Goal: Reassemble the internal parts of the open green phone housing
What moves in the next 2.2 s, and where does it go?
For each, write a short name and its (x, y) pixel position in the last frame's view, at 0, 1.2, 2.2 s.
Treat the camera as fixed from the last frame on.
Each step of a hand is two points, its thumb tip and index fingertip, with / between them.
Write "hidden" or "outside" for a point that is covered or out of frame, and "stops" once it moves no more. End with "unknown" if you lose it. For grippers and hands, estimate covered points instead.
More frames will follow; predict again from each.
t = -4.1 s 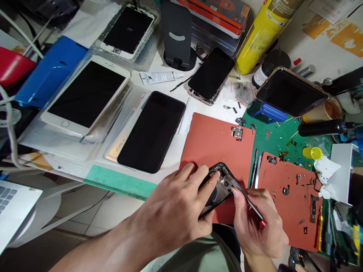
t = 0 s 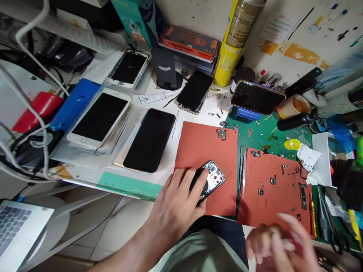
green phone housing: (204, 184) (219, 238) (222, 252)
red-capped precision screwdriver: (290, 243) (247, 268) outside
left hand: (195, 192)/(206, 171) (222, 219)/(216, 218) (231, 228)/(217, 213)
right hand: (275, 233)/(273, 214) (231, 266)/(215, 260) outside

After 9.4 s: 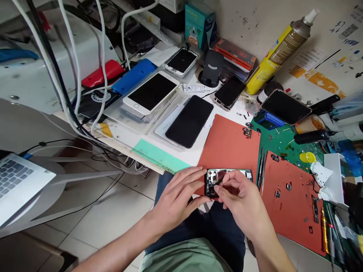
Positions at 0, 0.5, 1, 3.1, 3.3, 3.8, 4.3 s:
green phone housing: (229, 182) (227, 181) (227, 181) (229, 183) (226, 184) (234, 192) (237, 231)
left hand: (208, 199)/(206, 186) (207, 197)/(205, 187) (208, 197)/(211, 184) (194, 193)/(205, 183) (193, 198)/(203, 187) (200, 204)/(196, 179) (231, 212)/(227, 190)
right hand: (214, 183)/(223, 187) (213, 180)/(220, 183) (213, 182)/(219, 183) (235, 200)/(232, 173) (232, 197)/(228, 171) (237, 201)/(245, 175) (246, 230)/(246, 210)

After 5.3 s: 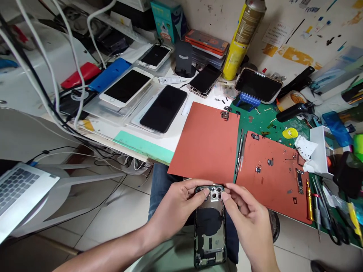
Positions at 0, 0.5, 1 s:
left hand: (213, 190)/(217, 185) (217, 199)/(223, 192) (219, 204)/(224, 196)

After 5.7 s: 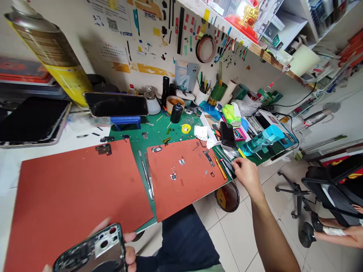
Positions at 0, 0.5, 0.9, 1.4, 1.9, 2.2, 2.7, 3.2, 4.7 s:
silver metal tweezers: (149, 174) (149, 174) (149, 174) (148, 175) (148, 184) (135, 218) (149, 218) (138, 234) (153, 223)
right hand: (229, 161)/(233, 160) (158, 189)/(157, 197) (187, 175)/(185, 178) (153, 175)/(150, 185) (136, 192)/(152, 177) (128, 222)/(134, 219) (150, 213)/(145, 219) (133, 255)/(134, 248) (114, 252)/(122, 240)

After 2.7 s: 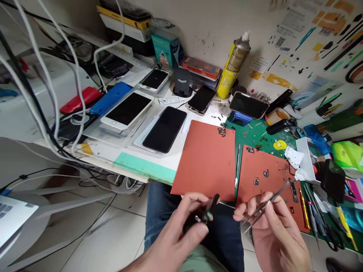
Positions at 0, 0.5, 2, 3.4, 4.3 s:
green phone housing: (204, 214) (195, 220) (200, 211) (199, 231) (199, 224)
silver metal tweezers: (267, 205) (254, 208) (254, 207) (253, 199) (252, 195)
left hand: (204, 223)/(209, 203) (219, 230)/(218, 200) (214, 213)/(219, 207) (191, 191)/(217, 197) (189, 189)/(216, 201)
right hand: (267, 202)/(259, 202) (250, 220)/(242, 213) (229, 204)/(225, 198) (242, 199)/(240, 196) (242, 195)/(241, 194)

